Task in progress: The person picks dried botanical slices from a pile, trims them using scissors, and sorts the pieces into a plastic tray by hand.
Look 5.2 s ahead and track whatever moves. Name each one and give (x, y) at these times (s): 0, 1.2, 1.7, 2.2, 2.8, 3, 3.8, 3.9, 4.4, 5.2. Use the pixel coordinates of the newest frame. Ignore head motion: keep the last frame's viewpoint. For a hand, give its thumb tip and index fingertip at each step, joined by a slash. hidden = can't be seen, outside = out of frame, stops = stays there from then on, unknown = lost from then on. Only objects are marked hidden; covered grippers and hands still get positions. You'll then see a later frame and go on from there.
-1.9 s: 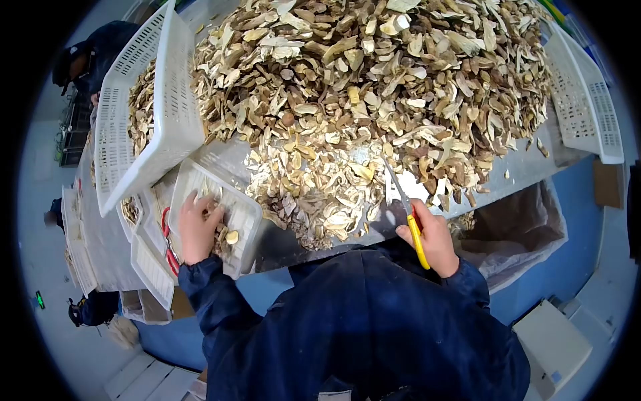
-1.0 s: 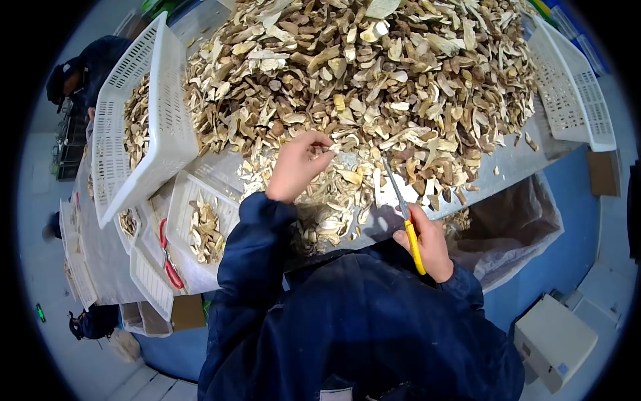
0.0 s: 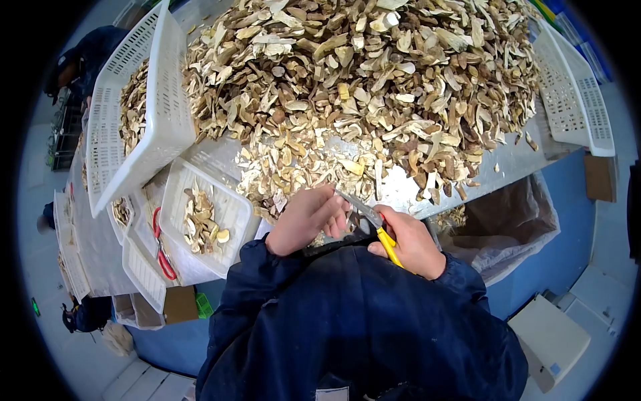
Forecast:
scissors with red and yellow handles: (381, 230) (398, 214) (404, 211) (403, 210) (404, 208) (401, 208) (392, 213) (398, 211) stops
few small dried slice pieces: hidden hidden (298, 144) (287, 154) (268, 155) hidden hidden hidden (320, 139) (314, 168)
left hand: (338, 197)/(343, 210) (317, 144)/(307, 142) (297, 146)/(305, 139) (284, 139)/(290, 136) (275, 153)/(279, 150) (303, 167)/(302, 158) (331, 132)/(333, 133) (349, 130)/(352, 116) (336, 142)/(336, 136) (303, 156)/(310, 129)
right hand: (368, 249)/(378, 212) (390, 222)/(390, 225) (395, 218)/(393, 218) (394, 220)/(393, 216) (394, 218)/(393, 214) (391, 217)/(391, 214) (387, 218)/(376, 225) (393, 217)/(383, 220) stops

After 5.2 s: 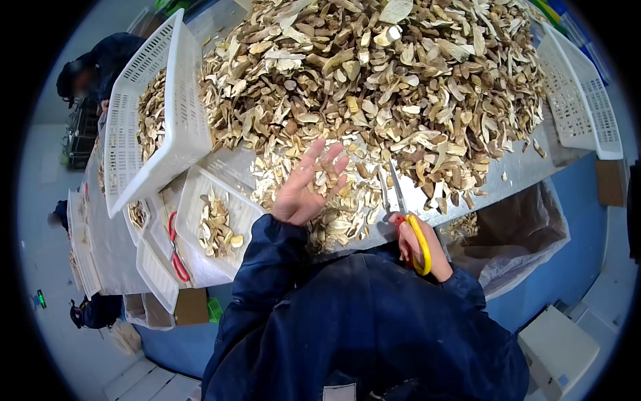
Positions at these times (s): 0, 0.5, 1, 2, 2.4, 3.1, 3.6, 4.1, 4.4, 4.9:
few small dried slice pieces: (324, 177) (308, 183) hidden hidden hidden hidden hidden hidden hidden hidden
small bunch of pale dried slices: hidden hidden hidden hidden hidden (335, 140) (321, 153) (329, 155) (327, 148) (324, 137)
left hand: (313, 166)/(320, 141) (306, 178)/(308, 154) (246, 207)/(240, 187) (335, 135)/(339, 141) (356, 137)/(350, 134) (347, 139)/(345, 133) (320, 140)/(334, 130) (340, 143)/(343, 150) (376, 145)/(365, 141) (343, 137)/(343, 140)

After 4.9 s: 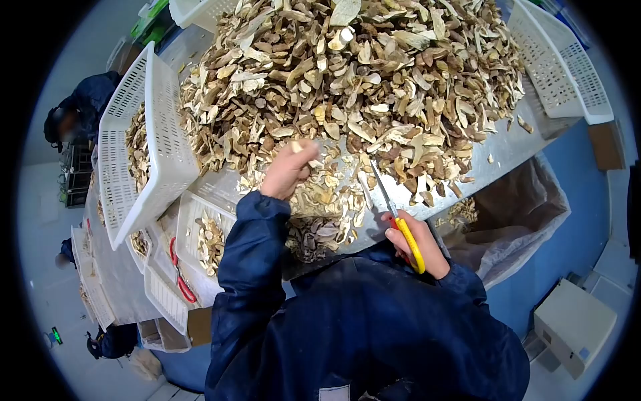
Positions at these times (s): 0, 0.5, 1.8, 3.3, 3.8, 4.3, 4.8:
scissors with red and yellow handles: (396, 219) (403, 218) (409, 216) (390, 216) (380, 219) (370, 221) (367, 228)
small bunch of pale dried slices: (297, 149) (316, 164) hidden hidden hidden hidden hidden
handful of dried slices: hidden hidden hidden (324, 145) (310, 176) (309, 190) hidden
left hand: (316, 147)/(317, 149) (331, 154)/(337, 155) (353, 161)/(354, 151) (327, 151)/(319, 139) (304, 174)/(312, 161) (308, 187)/(312, 172) (304, 194)/(309, 179)
right hand: (385, 231)/(386, 223) (391, 231)/(393, 223) (397, 227)/(394, 219) (375, 233)/(390, 210) (361, 244)/(371, 204) (354, 240)/(368, 199) (353, 246)/(361, 214)

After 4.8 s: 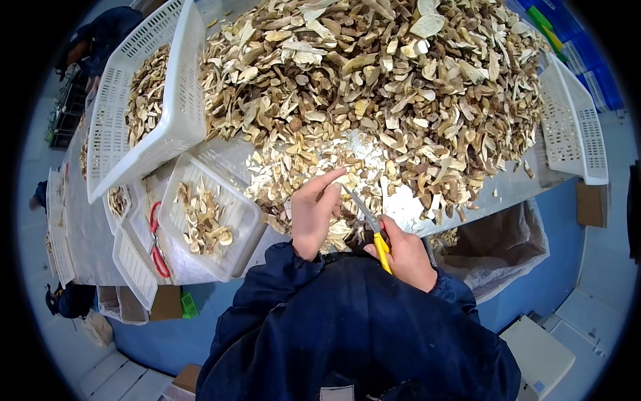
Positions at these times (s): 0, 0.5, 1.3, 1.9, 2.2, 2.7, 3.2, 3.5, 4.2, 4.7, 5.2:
scissors with red and yellow handles: (378, 233) (353, 219) (316, 210) stops
handful of dried slices: hidden hidden (367, 212) (345, 219) (340, 223) (336, 219) stops
left hand: (336, 186)/(343, 172) (291, 190)/(299, 201) (361, 204)/(377, 194) (334, 195)/(356, 194) (332, 199)/(350, 200) (323, 193)/(338, 191) (322, 194)/(335, 191) (320, 195)/(336, 188) (319, 193)/(340, 186) (319, 194)/(335, 187) (316, 191)/(338, 178)
right hand: (368, 248)/(382, 219) (358, 233)/(367, 209) (406, 187)/(409, 181) (378, 212)/(382, 210) (388, 169)/(397, 171) (394, 154)/(404, 156) (382, 156)/(392, 159) (370, 154)/(378, 158) (380, 155)/(382, 151) (381, 152)/(384, 149) (382, 160)/(390, 159)

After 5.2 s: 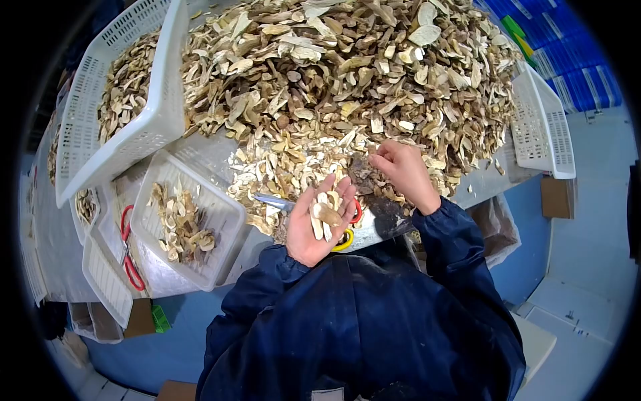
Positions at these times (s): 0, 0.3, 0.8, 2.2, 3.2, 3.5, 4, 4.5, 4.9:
handful of dried slices: (325, 215) (329, 214) (320, 214) (314, 209) hidden hidden hidden hidden hidden
left hand: (309, 188)/(332, 176) (313, 188)/(336, 176) (304, 190)/(312, 175) (310, 184)/(306, 177) (198, 205)/(194, 194) (215, 203)/(202, 186) (351, 192)/(372, 193) (360, 200)/(376, 192) (350, 197)/(366, 200)
right hand: (374, 158)/(381, 157) (347, 212)/(359, 194) (384, 204)/(384, 204) (358, 193)/(365, 178) (379, 194)/(376, 181) (422, 177)/(421, 171) (413, 187)/(417, 176) (412, 181)/(412, 180) (402, 187)/(401, 180)

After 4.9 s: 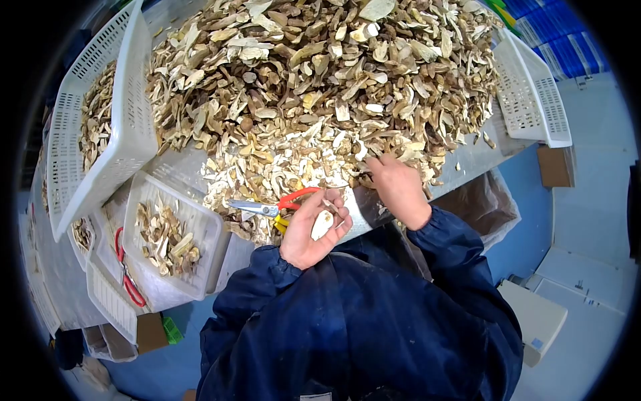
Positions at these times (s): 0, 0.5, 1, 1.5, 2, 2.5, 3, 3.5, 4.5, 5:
handful of cream and brown dried slices: (322, 224) (322, 218) (326, 222) (321, 214) (312, 212) (312, 228) (311, 223) (312, 220) (338, 232) (332, 226)
left hand: (318, 193)/(334, 195) (314, 187)/(337, 186) (328, 199)/(342, 185) (315, 189)/(326, 173) (303, 190)/(311, 180) (306, 194)/(318, 178) (300, 192)/(313, 184) (297, 192)/(312, 189) (329, 207)/(347, 210) (324, 198)/(341, 199)
right hand: (377, 174)/(375, 167) (368, 180)/(369, 166) (381, 152)/(371, 159) (357, 205)/(358, 195) (346, 203)/(342, 193) (359, 155)/(356, 144) (360, 156)/(366, 149) (345, 168)/(354, 164) (360, 179)/(351, 168) (347, 211)/(333, 200)

